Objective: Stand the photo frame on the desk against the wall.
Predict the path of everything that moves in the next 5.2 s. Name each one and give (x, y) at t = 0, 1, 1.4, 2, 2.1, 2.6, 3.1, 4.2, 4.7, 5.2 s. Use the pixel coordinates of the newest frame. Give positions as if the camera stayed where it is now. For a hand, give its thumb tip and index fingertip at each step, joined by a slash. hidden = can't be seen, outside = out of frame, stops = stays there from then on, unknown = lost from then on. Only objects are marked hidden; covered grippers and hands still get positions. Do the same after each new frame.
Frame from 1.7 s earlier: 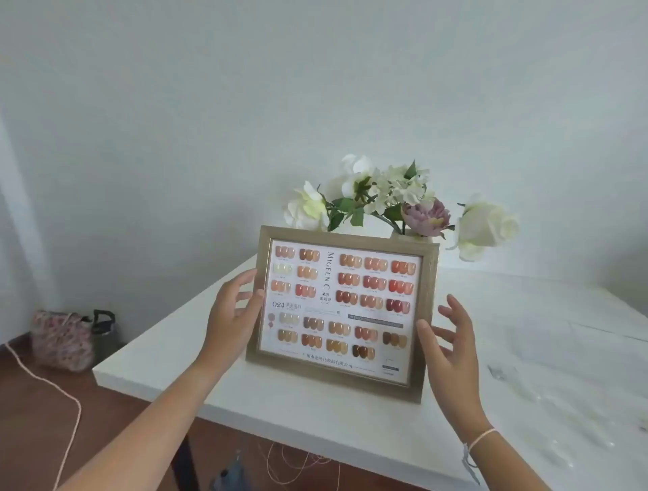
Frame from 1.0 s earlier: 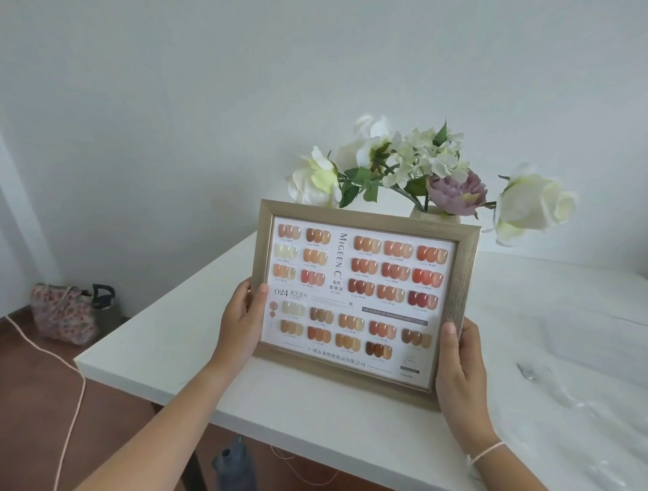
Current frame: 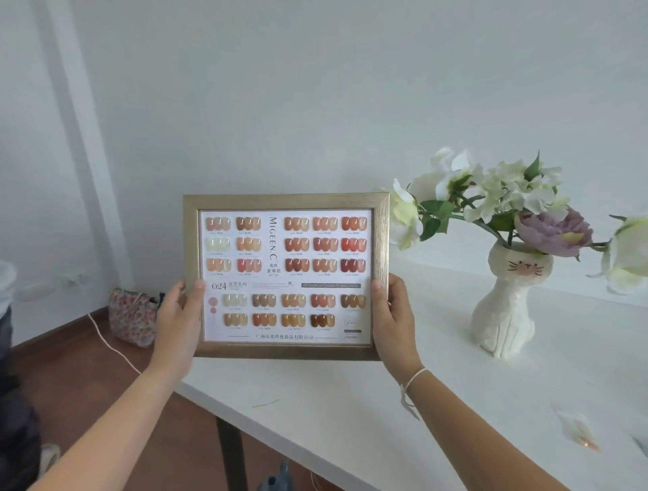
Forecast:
gold photo frame with nail color chart: (287, 275) (323, 244) (354, 245) (379, 243) (382, 242) stops
left hand: (199, 280)/(207, 274) (270, 248)/(270, 246) (304, 246)/(303, 244) (327, 245)/(324, 239) (330, 245)/(327, 239) (334, 245)/(333, 235) (335, 246)/(341, 240) (330, 247)/(323, 240) (324, 266)/(319, 258) (348, 309)/(346, 295)
right hand: (375, 281)/(368, 282) (381, 245)/(376, 251) (412, 252)/(406, 253) (437, 252)/(433, 255) (438, 253)/(435, 255) (438, 255)/(438, 250) (438, 254)/(439, 249) (441, 256)/(458, 251) (428, 280)/(440, 268) (443, 330)/(455, 308)

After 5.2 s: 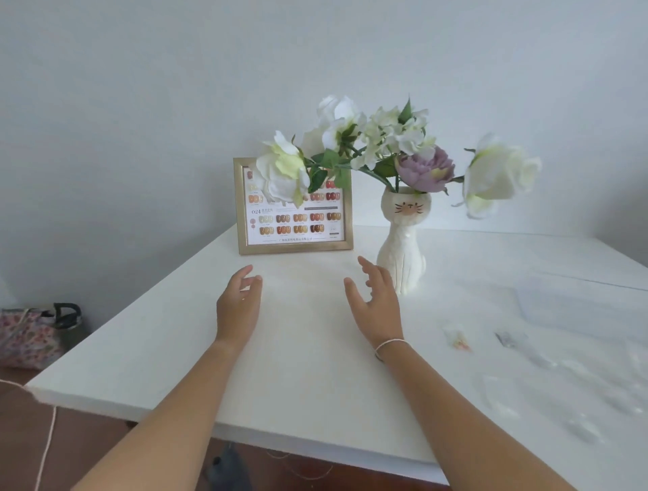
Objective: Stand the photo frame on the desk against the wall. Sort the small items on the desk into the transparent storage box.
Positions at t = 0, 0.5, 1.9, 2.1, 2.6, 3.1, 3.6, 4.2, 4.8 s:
small bag of orange charms: (458, 338) (458, 338) (458, 347) (459, 343) (516, 293) (540, 279) (553, 289) (537, 305) (537, 305)
small bag of dark silver charms: (505, 339) (505, 339) (523, 324) (554, 303) (588, 275) (581, 295) (583, 315) stops
left hand: (255, 277)/(253, 264) (313, 292)/(311, 278) (454, 330)/(464, 331) (457, 324)/(466, 326) (517, 274)/(520, 274) (542, 255)/(551, 258) (554, 264)/(569, 265) (514, 310)/(530, 305) (502, 392)/(506, 377)
right hand: (346, 280)/(357, 257) (385, 308)/(391, 281) (512, 326)/(500, 321) (542, 288)/(540, 287) (589, 269)/(580, 261) (576, 286)/(569, 288) (614, 275)/(602, 273) (563, 361)/(554, 356) (576, 380)/(558, 338)

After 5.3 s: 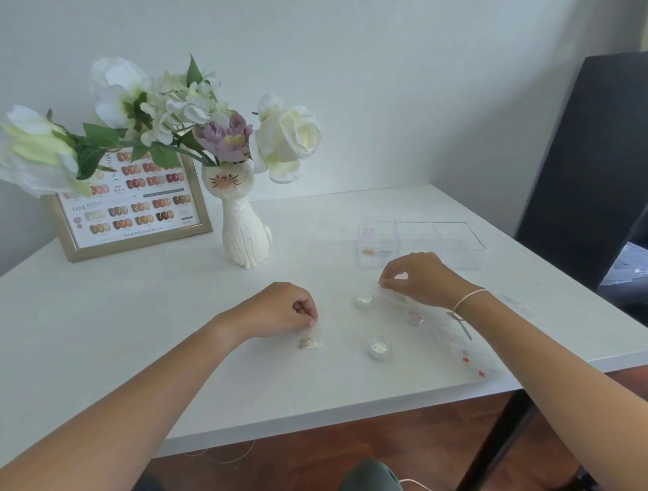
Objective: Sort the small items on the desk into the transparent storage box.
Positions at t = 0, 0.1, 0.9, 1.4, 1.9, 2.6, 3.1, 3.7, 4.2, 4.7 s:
small bag of pale metallic charms: (310, 341) (308, 337) (361, 238) (381, 224) (385, 251) stops
small bag of silver charms: (391, 295) (394, 288) (388, 235) (387, 257) hidden hidden hidden hidden hidden hidden
small round jar of white beads: (363, 300) (363, 300) (363, 300) (363, 300) (363, 300) (364, 301) (370, 288) (399, 216) (403, 222) (406, 227)
small round jar of clear beads: (415, 297) (415, 297) (415, 297) (415, 297) (415, 297) (417, 296) (437, 242) (422, 229) (422, 235) (421, 239)
left hand: (312, 320)/(317, 322) (313, 314)/(317, 317) (354, 216)/(358, 217) (377, 203)/(381, 205) (370, 220)/(377, 212) (367, 311)/(376, 301) (374, 292)/(381, 287) (404, 216)/(408, 214) (409, 219)/(410, 218) (411, 225)/(410, 225)
right hand: (379, 280)/(379, 285) (385, 271)/(385, 277) (394, 221)/(383, 223) (412, 222)/(401, 225) (418, 260)/(409, 260) (415, 299)/(404, 292) (432, 241)/(429, 239) (416, 230)/(420, 227) (413, 234)/(420, 231) (437, 217)/(438, 219)

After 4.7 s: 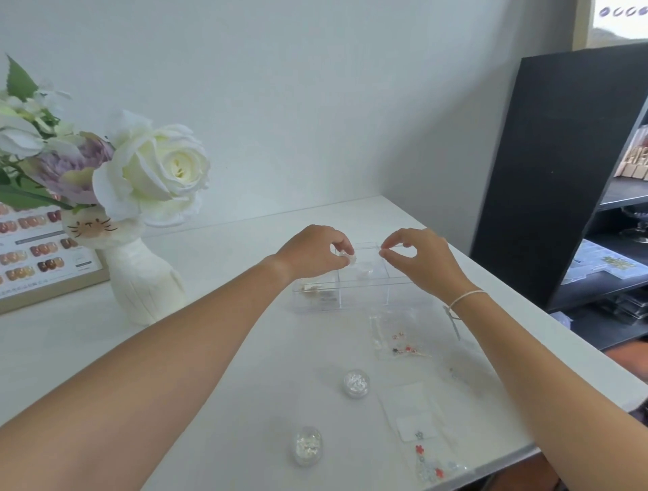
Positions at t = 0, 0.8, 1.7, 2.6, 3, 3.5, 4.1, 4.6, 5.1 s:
small round jar of white beads: (347, 258) (348, 273) (346, 279) (346, 279) (346, 279) hidden hidden hidden hidden
small round jar of silvery beads: (355, 384) (355, 384) (355, 384) (350, 381) (362, 337) (364, 267) (368, 270) (365, 281) (365, 281)
small round jar of ivory pearls: (308, 446) (308, 446) (308, 446) (305, 444) (310, 386) (331, 269) (345, 264) (349, 279) (349, 281)
left hand: (351, 257)/(352, 256) (347, 265)/(352, 264) (332, 294)/(340, 293) (312, 471)/(317, 448) (317, 398)/(320, 382) (339, 273)/(340, 267) (351, 267)/(350, 261) (352, 280)/(351, 273) (355, 279)/(351, 271)
right hand: (380, 246)/(381, 248) (389, 246)/(390, 251) (359, 328)/(358, 321) (346, 392)/(349, 386) (357, 343)/(359, 338) (363, 270)/(367, 267) (364, 265)/(368, 267) (406, 252)/(400, 248) (404, 253)/(417, 235)

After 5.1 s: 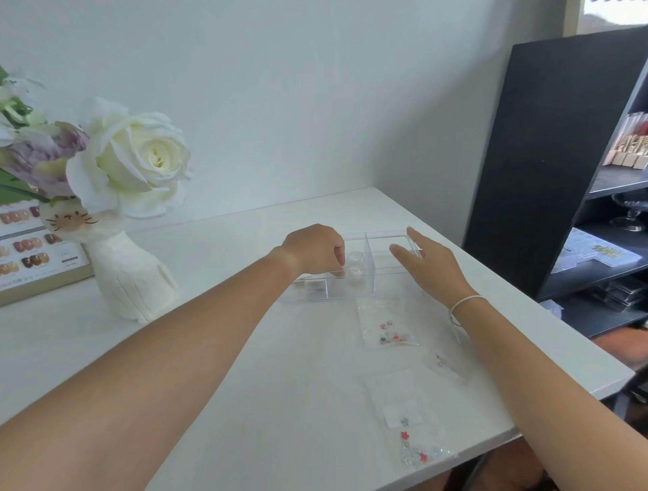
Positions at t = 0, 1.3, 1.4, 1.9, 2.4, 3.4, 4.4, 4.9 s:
clear bag of small grey charms: (446, 359) (446, 359) (446, 359) (446, 359) (455, 371) (407, 234) (395, 276) (395, 276)
clear bag of multicolored flower charms: (386, 326) (386, 326) (386, 326) (386, 326) (384, 330) (345, 311) (333, 286) (375, 239)
left hand: (345, 270)/(341, 263) (349, 260)/(350, 259) (356, 265)/(359, 263) (382, 315)/(383, 296) (373, 328)/(363, 292) (326, 292)/(332, 280) (317, 270)/(323, 255) (358, 224)/(362, 213)
right hand: (393, 243)/(407, 225) (391, 245)/(407, 226) (395, 244)/(410, 227) (456, 303)/(455, 311) (435, 345)/(439, 332) (402, 221)/(396, 209) (380, 242)/(378, 227) (419, 252)/(414, 244)

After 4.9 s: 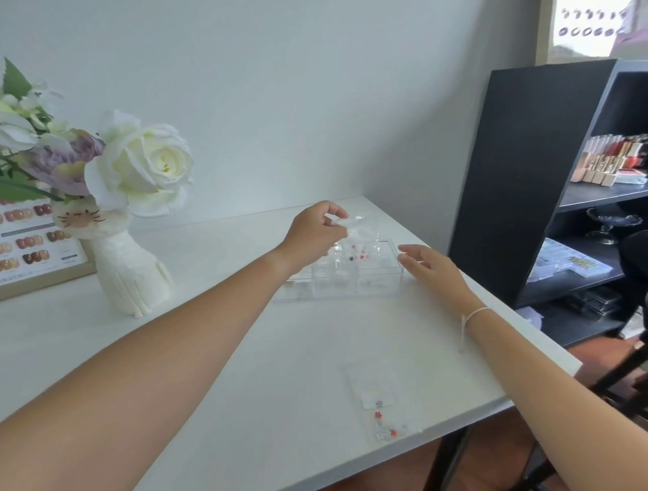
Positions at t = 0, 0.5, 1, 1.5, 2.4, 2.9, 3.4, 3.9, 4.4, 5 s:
transparent three-compartment storage box: (337, 270) (337, 270) (337, 270) (337, 270) (337, 270) (337, 270) (333, 271) (330, 269) (317, 247) (307, 222)
clear bag of multicolored flower charms: (357, 241) (373, 247) (377, 272) (377, 272) (377, 272) (377, 272) hidden hidden hidden hidden
clear bag of red and blue flower charms: (378, 403) (378, 403) (378, 403) (378, 403) (379, 359) (378, 236) (375, 267) hidden hidden hidden
left hand: (344, 228)/(347, 218) (358, 236)/(361, 224) (368, 244)/(364, 234) (312, 252)/(308, 238) (278, 285)/(276, 267) (271, 282)/(276, 266) (280, 280)/(262, 257) (290, 278)/(280, 266) (284, 258)/(280, 255) (278, 229)/(275, 224)
right hand: (399, 255)/(396, 249) (396, 260)/(395, 249) (396, 260)/(395, 248) (392, 277)/(395, 264) (366, 335)/(366, 327) (385, 213)/(384, 208) (373, 257)/(394, 236) (360, 276)/(392, 241) (345, 253)/(371, 223) (331, 222)/(349, 198)

